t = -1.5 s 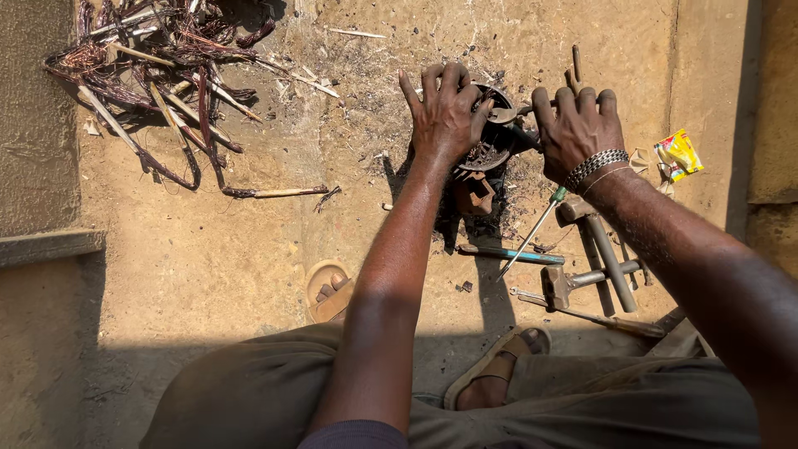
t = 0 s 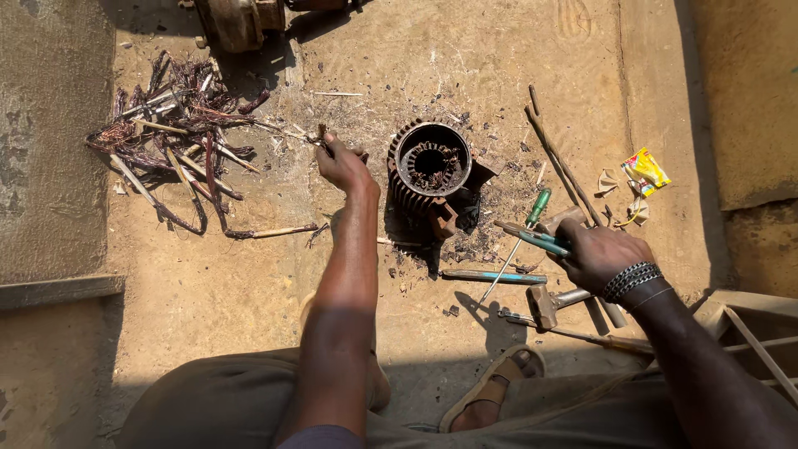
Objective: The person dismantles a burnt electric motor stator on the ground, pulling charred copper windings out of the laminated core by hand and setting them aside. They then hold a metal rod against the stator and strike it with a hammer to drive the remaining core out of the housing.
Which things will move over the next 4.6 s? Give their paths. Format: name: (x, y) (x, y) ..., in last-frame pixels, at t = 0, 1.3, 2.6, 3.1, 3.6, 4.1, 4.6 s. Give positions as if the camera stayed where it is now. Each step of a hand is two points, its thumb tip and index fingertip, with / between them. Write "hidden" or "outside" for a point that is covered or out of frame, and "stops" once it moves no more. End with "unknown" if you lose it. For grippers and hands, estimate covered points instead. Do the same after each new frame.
finned motor stator housing: (430, 168) (416, 166) (460, 200) (445, 204) (446, 193) (453, 176) (440, 211)
teal-handled pliers: (534, 237) (598, 284) stops
left hand: (326, 135)/(331, 135) (403, 142)/(396, 112) (444, 148)/(439, 129) (428, 209)/(399, 181) (424, 193)/(396, 162) (438, 168)/(399, 141) (422, 211)/(393, 188)
right hand: (556, 256)/(567, 240) (507, 248)/(511, 213) (462, 259)/(508, 176) (476, 211)/(516, 148) (501, 189)/(490, 196) (507, 165)/(494, 182) (494, 201)/(482, 220)

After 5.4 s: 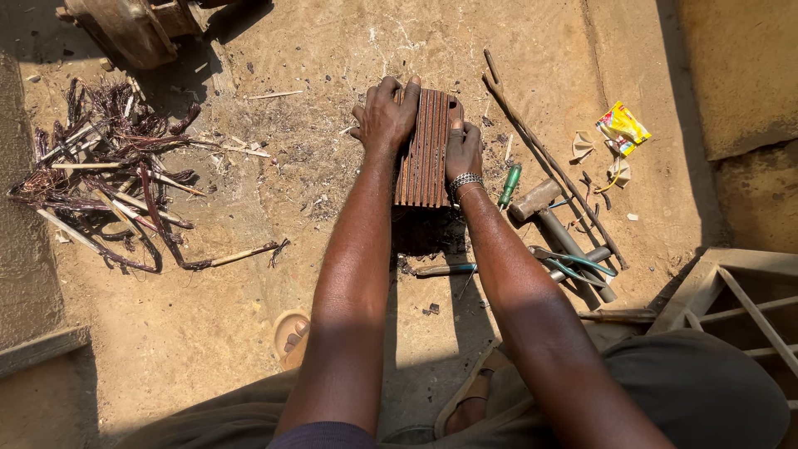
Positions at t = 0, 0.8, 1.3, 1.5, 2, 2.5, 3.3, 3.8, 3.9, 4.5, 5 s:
finned motor stator housing: (424, 147) (409, 183) (393, 144) (396, 140) (410, 133) (414, 123) (403, 106) (395, 109) (395, 108) (385, 115) (379, 116)
green-handled screwdriver: (505, 197) (505, 197) (505, 197) (505, 197) (502, 207) (506, 208) outside (493, 67) (492, 74) (424, 79) (472, 116)
left hand: (425, 70)/(402, 77) (388, 133)/(353, 128) (435, 109)/(419, 97) (433, 95)/(420, 82) (448, 83)/(434, 75) (457, 80)/(441, 63) (380, 58)/(364, 60) (376, 61)/(360, 62) (376, 63)/(359, 64) (364, 69)/(349, 70) (355, 67)/(340, 67)
right hand: (459, 102)/(465, 112) (450, 175)/(449, 155) (424, 97)/(425, 104) (437, 75)/(417, 93) (482, 222)/(491, 209) (500, 205)/(506, 194) outside outside/(545, 53) outside/(538, 63) (485, 12)/(471, 54) (541, 80)/(519, 115)

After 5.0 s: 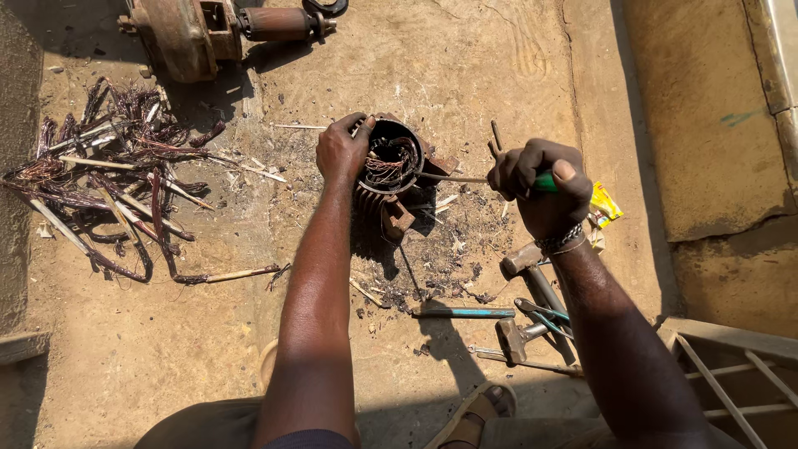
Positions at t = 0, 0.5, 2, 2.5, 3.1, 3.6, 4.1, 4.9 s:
finned motor stator housing: (389, 162) (378, 170) (394, 183) (400, 171) (387, 175) (453, 171) (445, 182) (455, 207)
green-handled screwdriver: (501, 181) (509, 216) (347, 87) (491, 278) (567, 253) stops
left hand: (375, 116)/(360, 114) (367, 125)/(353, 124) (379, 128)/(377, 130) (369, 95)/(370, 115) (394, 116)/(377, 119) (528, 181)/(516, 156) (418, 171)/(401, 168) (415, 195)/(414, 198)
right hand: (561, 161)/(532, 185) (566, 230)/(547, 237) (300, 31)/(328, 67) (459, 284)/(475, 278) (415, 265)/(439, 203) (443, 272)/(443, 242) (490, 150)/(473, 139) (485, 173)/(492, 169)

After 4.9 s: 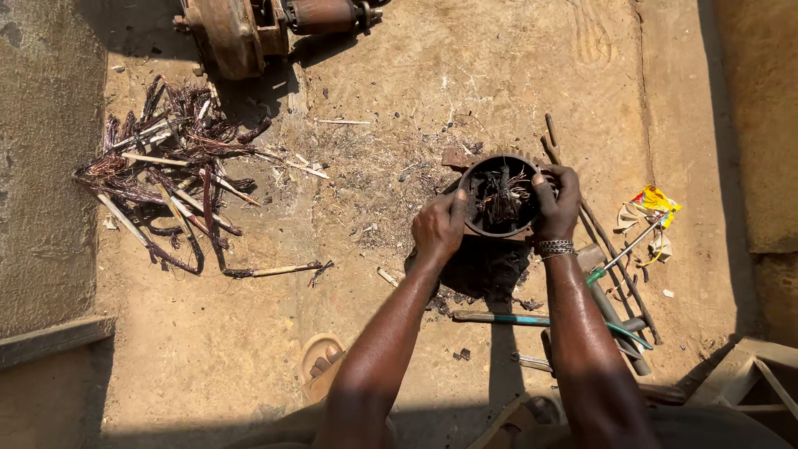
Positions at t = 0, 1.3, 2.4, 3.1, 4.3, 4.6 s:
finned motor stator housing: (501, 203) (453, 185) (435, 183) (436, 176) (449, 178) (451, 179)
long rusty metal rod: (605, 241) (605, 241) (576, 210) (647, 229) (611, 234) (612, 223)
left hand: (458, 191)/(456, 193) (374, 163)/(384, 179) (374, 178)/(376, 186) (377, 166)/(379, 173) (389, 172)/(383, 172) (390, 169)/(384, 168)
right hand: (537, 169)/(544, 164) (420, 156)/(442, 136) (573, 228)/(586, 222) (641, 230)/(640, 232) (584, 221)/(597, 218) (579, 209)/(592, 208)

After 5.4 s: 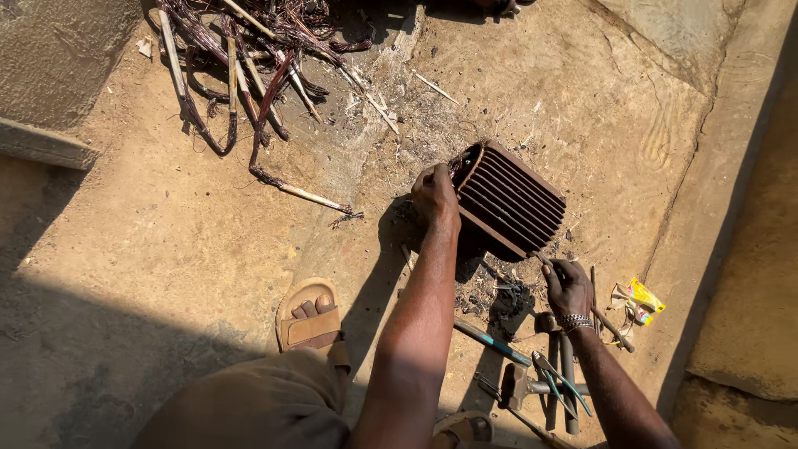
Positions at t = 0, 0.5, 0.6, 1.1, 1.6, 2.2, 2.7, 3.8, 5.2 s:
finned motor stator housing: (506, 200) (500, 202) (497, 201) (494, 203) (497, 202) (495, 201) (493, 202) (502, 204) (441, 138)
long rusty metal rod: (555, 274) (556, 257) (556, 260) (576, 268) (588, 278) (563, 268) (547, 268) (533, 264) (479, 244)
left hand: (443, 151)/(446, 158) (450, 167)/(448, 167) (447, 166)/(445, 166) (450, 164)/(449, 163) (437, 160)/(443, 160) (429, 161)/(429, 159) (444, 188)/(420, 166) (452, 180)/(441, 181) (398, 85)/(389, 67)
right hand: (543, 260)/(546, 254) (552, 254)/(558, 252) (548, 253)/(560, 256) (568, 252)/(577, 269) (586, 250)/(586, 273) (546, 241)/(555, 248) (527, 262)/(531, 257) (522, 258)/(533, 257) (423, 138)/(430, 136)

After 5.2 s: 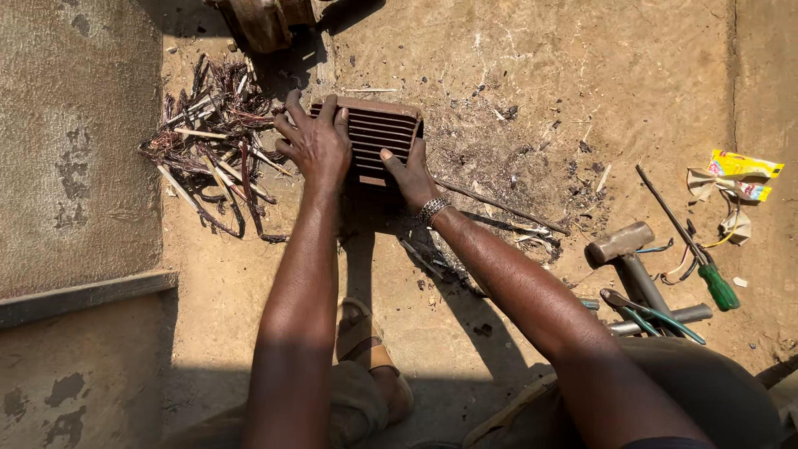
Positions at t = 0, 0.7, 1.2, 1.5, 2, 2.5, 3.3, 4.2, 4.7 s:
long rusty metal rod: (493, 203) (501, 198) (519, 145) (515, 168) (515, 173) (506, 175) (508, 176) (503, 164) (502, 173)
large hammer with steel pipe handle: (636, 272) (645, 264) (638, 261) (655, 247) (783, 230) outside outside (643, 235) outside
left hand: (346, 106)/(333, 95) (459, 183)/(496, 172) (448, 133)/(464, 126) (425, 139)/(447, 143) (430, 149)/(452, 150) (411, 159)/(436, 158) (418, 159)/(436, 164) (413, 158)/(434, 157) (421, 162)/(424, 169)
right hand: (376, 141)/(396, 130) (619, 282)/(644, 278) (606, 263)/(628, 237) (628, 222)/(634, 239) (773, 207)/(746, 209) outside outside (599, 248)/(597, 236) outside

